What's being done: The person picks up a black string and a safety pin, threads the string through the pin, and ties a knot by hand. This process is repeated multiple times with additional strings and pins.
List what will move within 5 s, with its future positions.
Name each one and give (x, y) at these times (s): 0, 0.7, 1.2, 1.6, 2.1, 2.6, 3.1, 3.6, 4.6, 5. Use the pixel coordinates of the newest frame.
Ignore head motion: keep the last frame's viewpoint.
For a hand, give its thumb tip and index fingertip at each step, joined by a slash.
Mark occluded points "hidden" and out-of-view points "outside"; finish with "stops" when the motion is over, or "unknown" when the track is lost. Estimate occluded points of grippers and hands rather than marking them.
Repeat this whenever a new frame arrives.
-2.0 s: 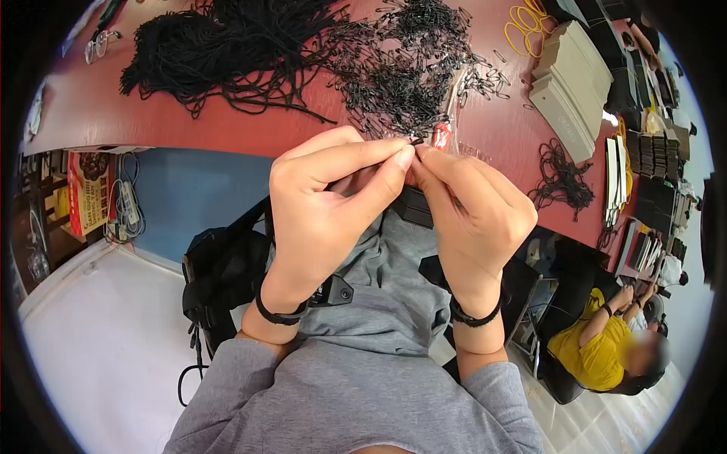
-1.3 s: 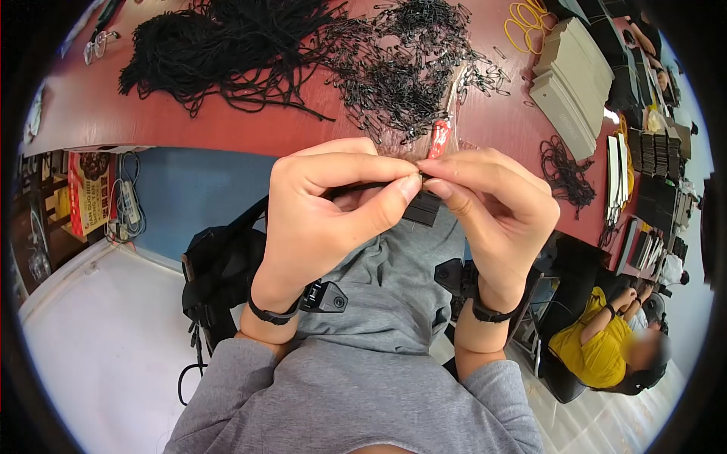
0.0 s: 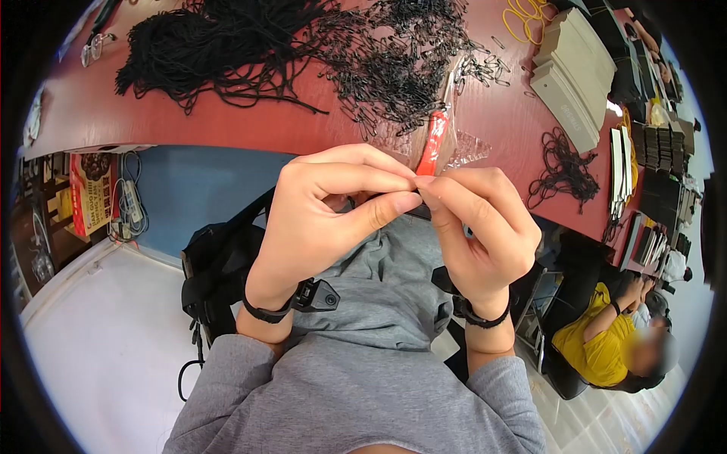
black string: (416, 191) (413, 199) (412, 183) (414, 176) (382, 181) (421, 181) (422, 182) (434, 191) (430, 193) (404, 204)
black safety pin: hidden hidden hidden hidden hidden hidden (426, 184) (441, 192) (441, 194) (453, 202)
left hand: (405, 203)/(410, 191) (404, 190)/(410, 191) (406, 183)/(402, 173) (408, 179)/(399, 171) (411, 179)/(404, 171) (409, 174)/(410, 167) (412, 179)/(409, 173) (412, 187)/(409, 179) (414, 198)/(420, 193) (433, 208)/(437, 195)
right hand: (426, 196)/(433, 179) (418, 200)/(425, 176) (416, 200)/(423, 175) (426, 198)/(436, 174) (426, 189)/(436, 170) (424, 209)/(435, 193) (423, 204)/(433, 181) (447, 202)/(458, 191) (450, 202)/(463, 195) (456, 204)/(471, 195)

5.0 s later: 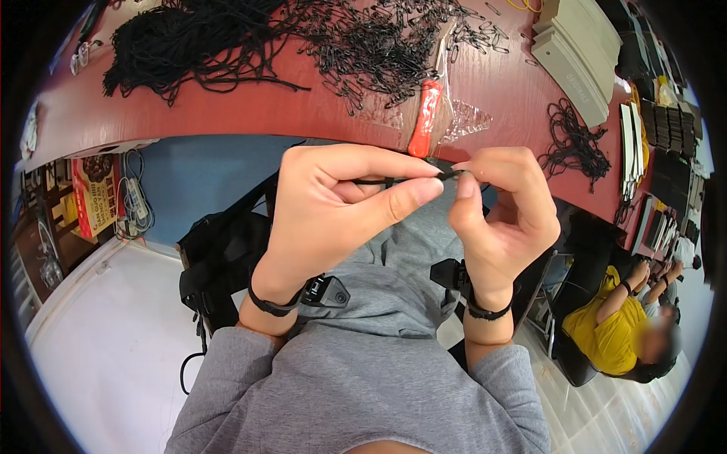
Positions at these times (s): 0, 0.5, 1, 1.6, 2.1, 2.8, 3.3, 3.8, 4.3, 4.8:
black string: (392, 180) (394, 180) (438, 185) (425, 210) hidden hidden hidden hidden hidden hidden
black string: hidden hidden hidden hidden hidden hidden hidden hidden (317, 104) (301, 224)
left hand: (425, 183)/(428, 169) (424, 181)/(424, 170) (423, 195)/(432, 194) (418, 189)/(405, 211) (417, 183)/(409, 186) (240, 82)/(229, 73) (229, 70)/(223, 66) (344, 114)/(323, 95) (293, 100)/(299, 83) (215, 62)/(229, 53)
right hand: (452, 179)/(467, 168) (418, 197)/(433, 158) (402, 219)/(423, 138) (434, 216)/(456, 212) (530, 198)/(539, 197) (615, 162)/(619, 149) (594, 149)/(600, 132) (349, 158)/(359, 52) (356, 143)/(335, 93) (405, 332)/(381, 322)

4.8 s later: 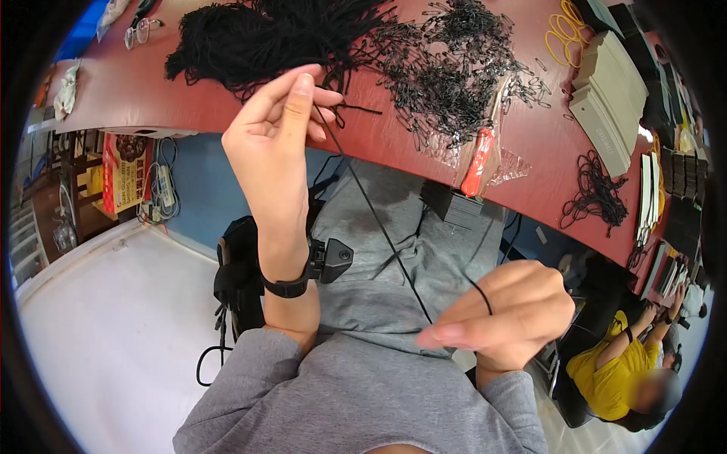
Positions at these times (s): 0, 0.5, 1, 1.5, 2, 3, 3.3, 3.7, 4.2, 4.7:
black string: (389, 241) (462, 231) (458, 181) (452, 205) (469, 210) (466, 201) (464, 203) (467, 204) (470, 204) (449, 232)
left hand: (309, 77)/(319, 70) (375, 101)/(344, 51) (465, 187)/(459, 139) (460, 196)/(454, 139) (467, 214)/(450, 125) (454, 206)/(485, 172) (449, 201)/(474, 159) (452, 204)/(471, 158) (458, 204)/(470, 155) (435, 213)/(443, 193)
right hand: (457, 339)/(447, 327) (518, 262)/(596, 173) (455, 208)/(536, 136) (454, 243)/(497, 152) (471, 225)/(470, 198) (476, 212)/(476, 190) (467, 215)/(472, 177) (464, 217)/(468, 184) (471, 210)/(471, 189) (456, 230)/(467, 212)

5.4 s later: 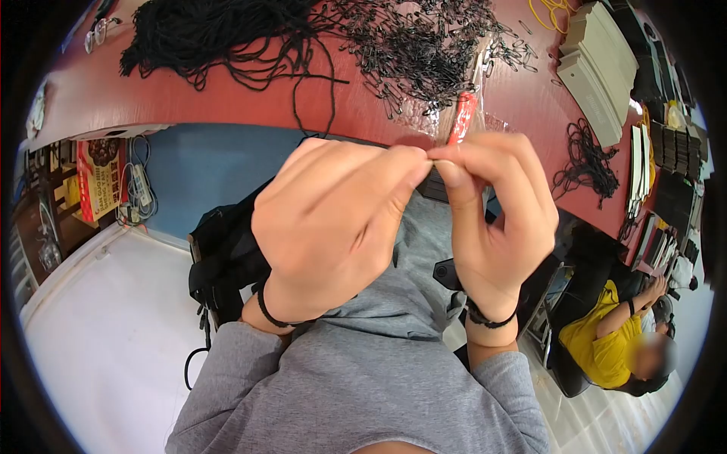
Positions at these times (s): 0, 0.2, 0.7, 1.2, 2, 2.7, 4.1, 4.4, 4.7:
black string: (433, 161) (402, 123) (400, 113) (413, 121) (421, 124) (426, 124) (455, 123) (459, 126) (453, 134)
black safety pin: hidden hidden hidden (463, 105) (476, 98) (484, 116) (458, 120) (457, 123) (455, 138)
left hand: (403, 163)/(403, 150) (383, 135)/(380, 123) (381, 122)/(385, 110) (393, 132)/(394, 114) (398, 136)/(400, 118) (403, 135)/(404, 117) (429, 138)/(434, 119) (431, 141)/(440, 124) (437, 144)/(437, 127)
right hand: (432, 164)/(449, 152) (455, 116)/(472, 100) (462, 97)/(471, 91) (483, 100)/(486, 93) (484, 107)/(494, 100) (489, 129)/(500, 125) (472, 143)/(516, 132) (472, 148)/(509, 141) (466, 156)/(500, 132)

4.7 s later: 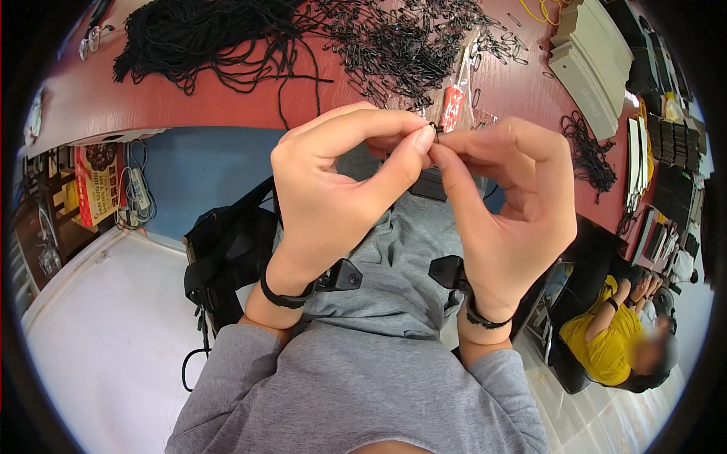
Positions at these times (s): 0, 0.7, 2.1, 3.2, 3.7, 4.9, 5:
black string: (435, 128) (453, 159) (406, 199) (458, 186) (460, 191) (445, 179) (445, 177)
black safety pin: (437, 133) hidden (447, 220) hidden hidden (445, 203) (451, 200)
left hand: (420, 140)/(419, 122) (415, 176)/(422, 168) (432, 210)/(437, 204) (443, 191)/(442, 183) (445, 191)/(453, 181) (431, 179)/(433, 169) (434, 179)/(433, 170)
right hand: (450, 151)/(484, 125) (475, 154)/(491, 143) (454, 195)/(470, 181) (455, 198)/(470, 176) (461, 189)/(467, 180) (444, 196)/(461, 173) (446, 195)/(461, 174)

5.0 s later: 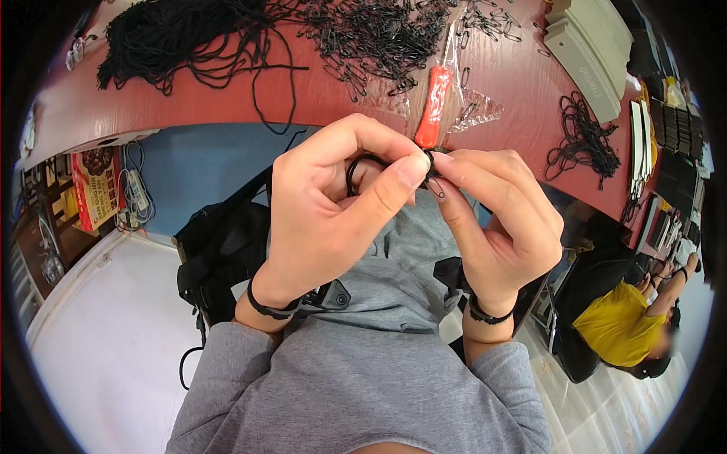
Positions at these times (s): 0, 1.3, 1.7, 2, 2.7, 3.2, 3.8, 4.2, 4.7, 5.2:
black string: (429, 163) (433, 162) (431, 163) (428, 165) (416, 157) (441, 171) (423, 168) (444, 173) (432, 172) (419, 172)
black safety pin: (436, 188) (434, 180) (431, 179) (425, 181) (433, 186) (438, 189) (438, 182) (454, 176) stops
left hand: (415, 166)/(415, 156) (420, 163)/(418, 151) (413, 162)/(410, 150) (409, 157)/(415, 134) (361, 157)/(377, 127) (419, 176)/(455, 142) (413, 175)/(424, 160) (420, 182)/(436, 158) (421, 182)/(440, 144) (416, 175)/(419, 161)
right hand: (432, 183)/(447, 159) (447, 173)/(439, 159) (444, 172)/(435, 154) (443, 178)/(442, 163) (463, 180)/(463, 170) (459, 186)/(459, 175) (454, 181)/(453, 171) stops

